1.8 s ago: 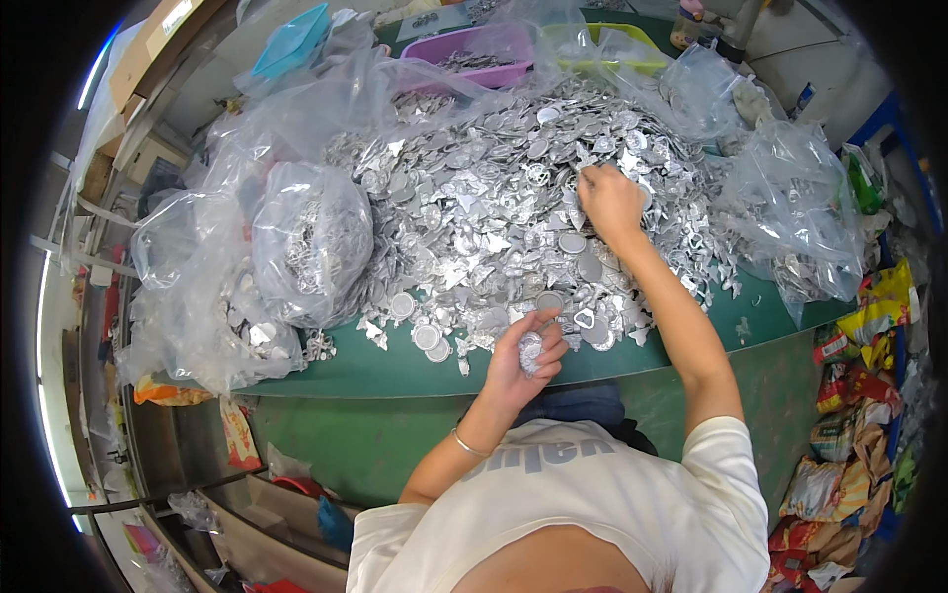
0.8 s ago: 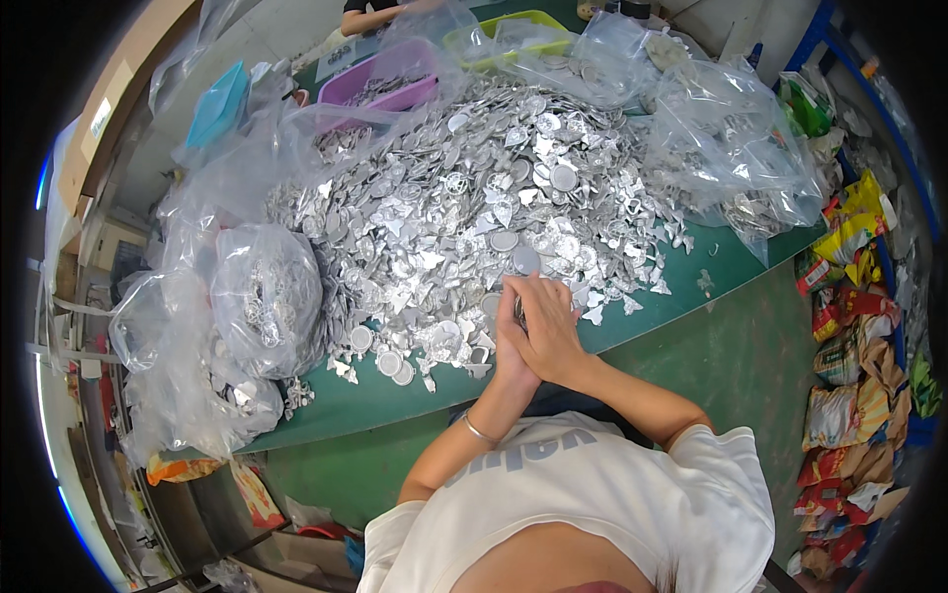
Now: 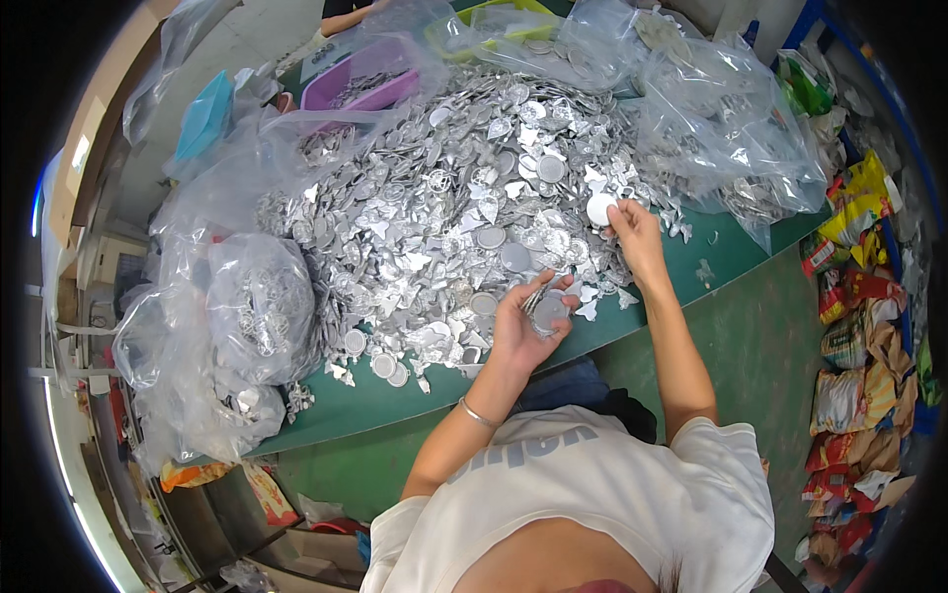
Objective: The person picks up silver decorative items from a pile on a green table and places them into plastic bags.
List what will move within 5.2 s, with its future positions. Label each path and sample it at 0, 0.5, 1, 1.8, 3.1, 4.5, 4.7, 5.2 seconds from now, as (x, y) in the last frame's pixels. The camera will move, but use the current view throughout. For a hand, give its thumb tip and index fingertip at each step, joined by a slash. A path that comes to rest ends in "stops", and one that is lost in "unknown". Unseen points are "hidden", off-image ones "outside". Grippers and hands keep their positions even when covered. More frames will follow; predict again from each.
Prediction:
stack of silver discs: (545, 308) (550, 310) (547, 329) (527, 358) (538, 328) hidden hidden hidden
left hand: (534, 278)/(547, 274) (542, 278)/(560, 260) (533, 290)/(555, 287) (521, 321)/(539, 311) (520, 297)/(547, 275) (177, 395)/(176, 385) (206, 429)/(195, 442) (221, 412)/(244, 421)
right hand: (611, 207)/(607, 206) (593, 277)/(590, 266) (647, 233)/(651, 227) (586, 261)/(591, 239) (572, 271)/(572, 265) (544, 279)/(539, 280) (522, 290)/(517, 289) (302, 385)/(301, 346)

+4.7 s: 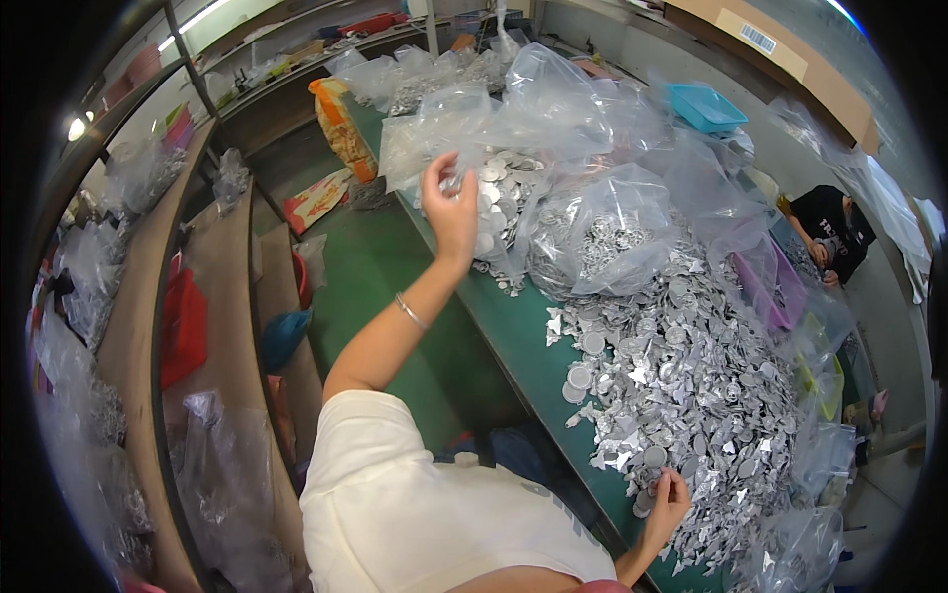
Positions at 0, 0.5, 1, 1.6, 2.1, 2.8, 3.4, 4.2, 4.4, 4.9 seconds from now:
clear plastic bag of silver discs: (496, 200) (487, 194) (484, 166) (478, 132) (468, 104) (466, 165) (482, 149) (485, 161) stops
left hand: (483, 175)/(452, 153) (487, 186)/(476, 213) (483, 195)/(474, 234) (431, 89)/(426, 115) (413, 61)/(409, 86) (457, 171)/(426, 196) (466, 61)/(465, 62) (440, 318)/(448, 321) (506, 355)/(524, 350) (573, 383)/(590, 354)
right hand: (664, 476)/(661, 471) (577, 312)/(592, 292) (523, 213)/(566, 208) (541, 125)/(538, 148) (530, 105)/(524, 127) (588, 237)/(579, 262) (510, 226)/(520, 221) (438, 557)/(444, 555) (480, 581)/(482, 580) outside

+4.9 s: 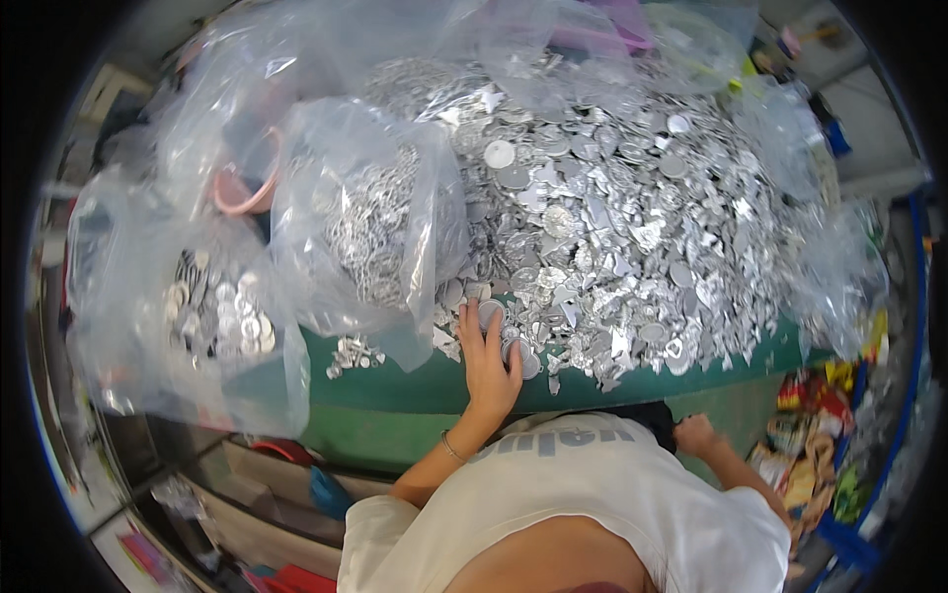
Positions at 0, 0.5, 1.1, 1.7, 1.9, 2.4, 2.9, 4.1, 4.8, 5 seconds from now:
handful of silver medallions: hidden hidden hidden hidden hidden (580, 207) (617, 237) (540, 382) (540, 367) (549, 368)
left hand: (514, 343)/(498, 311) (509, 322)/(504, 306) (541, 264)/(542, 230) (514, 279)/(521, 263) (511, 278)/(513, 272) (503, 256)/(493, 246) (523, 274)/(497, 268) (526, 356)/(560, 356) (562, 356)/(558, 343) (574, 340)/(564, 318)
right hand: (679, 438)/(682, 439) (661, 406)/(665, 403) (652, 369)/(647, 362) (595, 249)/(604, 246) (590, 247)/(610, 242) (571, 212)/(574, 188) (614, 222)/(615, 222) (564, 325)/(558, 298) (629, 338)/(632, 337) (645, 329)/(648, 328)

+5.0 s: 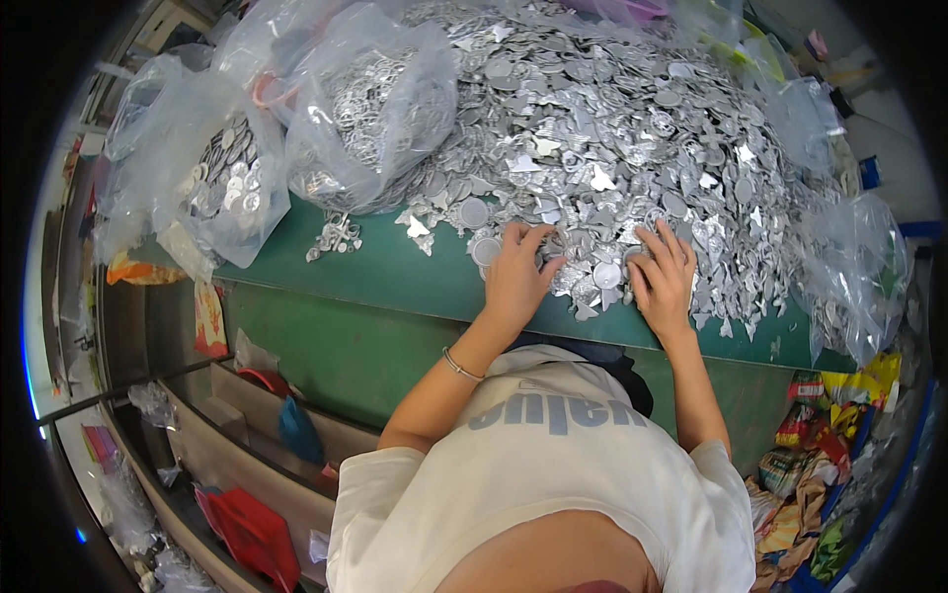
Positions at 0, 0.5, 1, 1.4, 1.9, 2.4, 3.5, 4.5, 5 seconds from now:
handful of silver medallions: (524, 281) (548, 286) (567, 318) (580, 322) (594, 270) (617, 263) (668, 247) (667, 271) (704, 253)
left hand: (555, 261)/(547, 234) (573, 282)/(572, 264) (584, 285)/(592, 282) (600, 293)/(614, 296) (625, 272)/(630, 273) (636, 253)/(652, 245) (686, 255)/(695, 245) (690, 245)/(693, 249) (712, 249)/(706, 204)
right hand: (635, 264)/(637, 261) (600, 289)/(616, 270) (619, 285)/(624, 281) (661, 247)/(673, 219) (689, 259)/(700, 244) (723, 275)/(730, 267) (720, 242)/(727, 243) (712, 284)/(717, 273) (728, 244)/(714, 216)

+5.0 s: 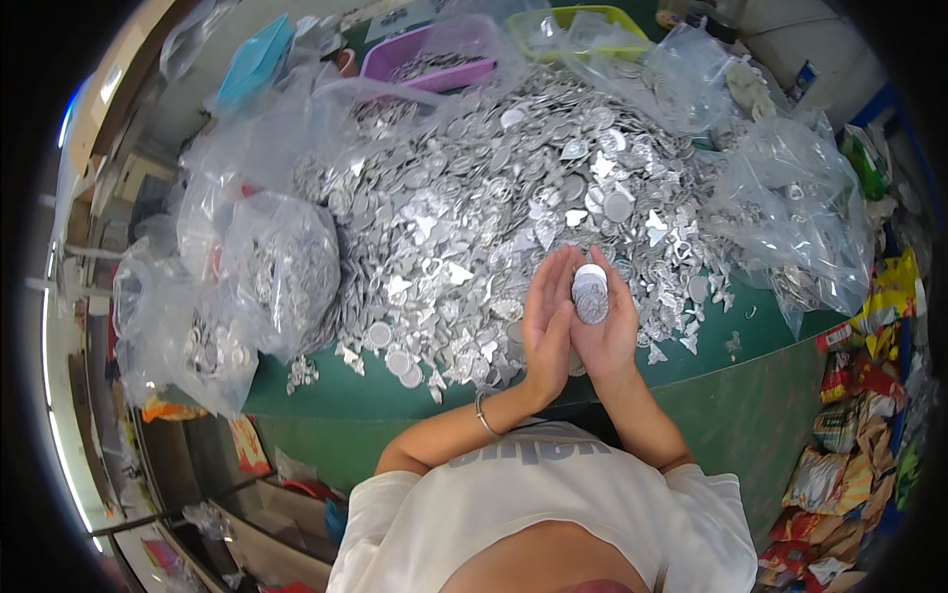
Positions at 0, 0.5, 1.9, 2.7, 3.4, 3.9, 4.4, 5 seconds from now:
handful of silver medallions: (590, 294) (524, 304) hidden hidden hidden hidden hidden hidden
stack of plain silver discs: hidden hidden (555, 326) (638, 258) (623, 318) (652, 335) (601, 363) (600, 356)
small bunch of gray discs: hidden hidden (405, 360) (386, 334) (394, 362) (403, 367) (397, 359) (408, 379)
left hand: (567, 299)/(555, 253) (529, 297)/(526, 274) (416, 372)/(395, 350) (392, 340)/(378, 321) (392, 360)/(385, 355) (407, 369)/(396, 360) (394, 361)/(384, 350) (416, 383)/(400, 357)
right hand: (613, 273)/(592, 250) (538, 301)/(522, 269) (547, 321)/(558, 321) (636, 252)/(639, 250) (611, 321)/(622, 302) (652, 298)/(640, 303) (597, 357)/(593, 329) (581, 355)/(595, 344)

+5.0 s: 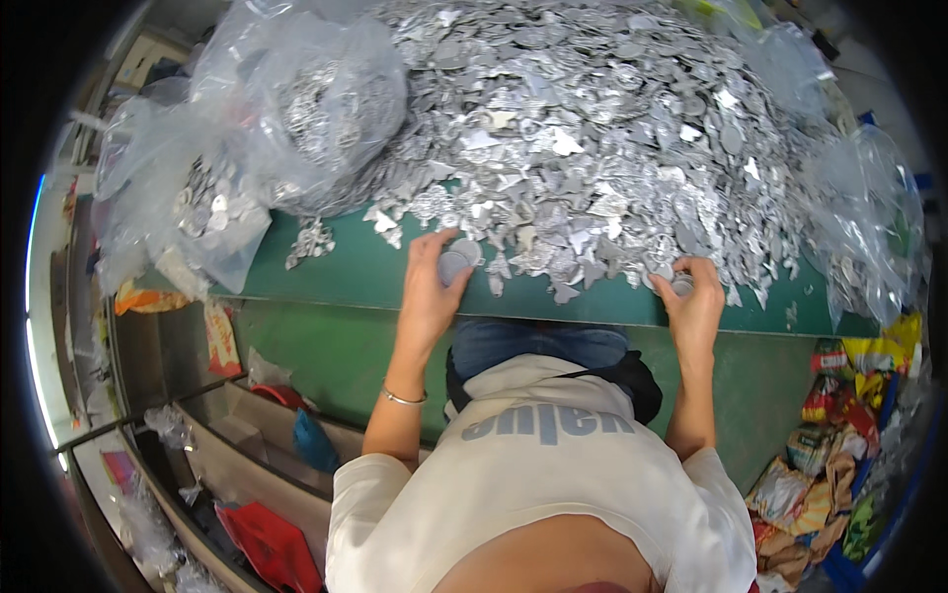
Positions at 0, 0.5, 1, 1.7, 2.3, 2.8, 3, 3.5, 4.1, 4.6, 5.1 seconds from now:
stack of plain silver discs: (681, 283) (671, 293) (716, 292) (637, 281) (778, 59) hidden hidden hidden hidden hidden hidden
small bunch of gray discs: (456, 262) (464, 264) (513, 283) hidden hidden hidden hidden hidden hidden hidden hidden
few round silver pieces: hidden hidden hidden hidden hidden hidden hidden (729, 263) (731, 284) (779, 256) (777, 260)
left hand: (464, 270)/(454, 233) (473, 277)/(458, 245) (506, 267)/(525, 272) (629, 298)/(633, 245) (578, 270)/(566, 214) (607, 286)/(619, 258) (624, 287)/(636, 261) (671, 246)/(685, 221) (677, 229)/(674, 206) (672, 268)/(679, 271) (660, 204)/(664, 187)
right hand: (660, 278)/(680, 268) (649, 284)/(678, 264) (715, 278)/(705, 274) (637, 262)/(626, 248) (784, 47)/(774, 46) (699, 243)/(705, 215) (689, 250)/(700, 230) (738, 263)/(727, 247) (723, 280)/(721, 267) (772, 256)/(782, 247) (774, 252)/(778, 249)

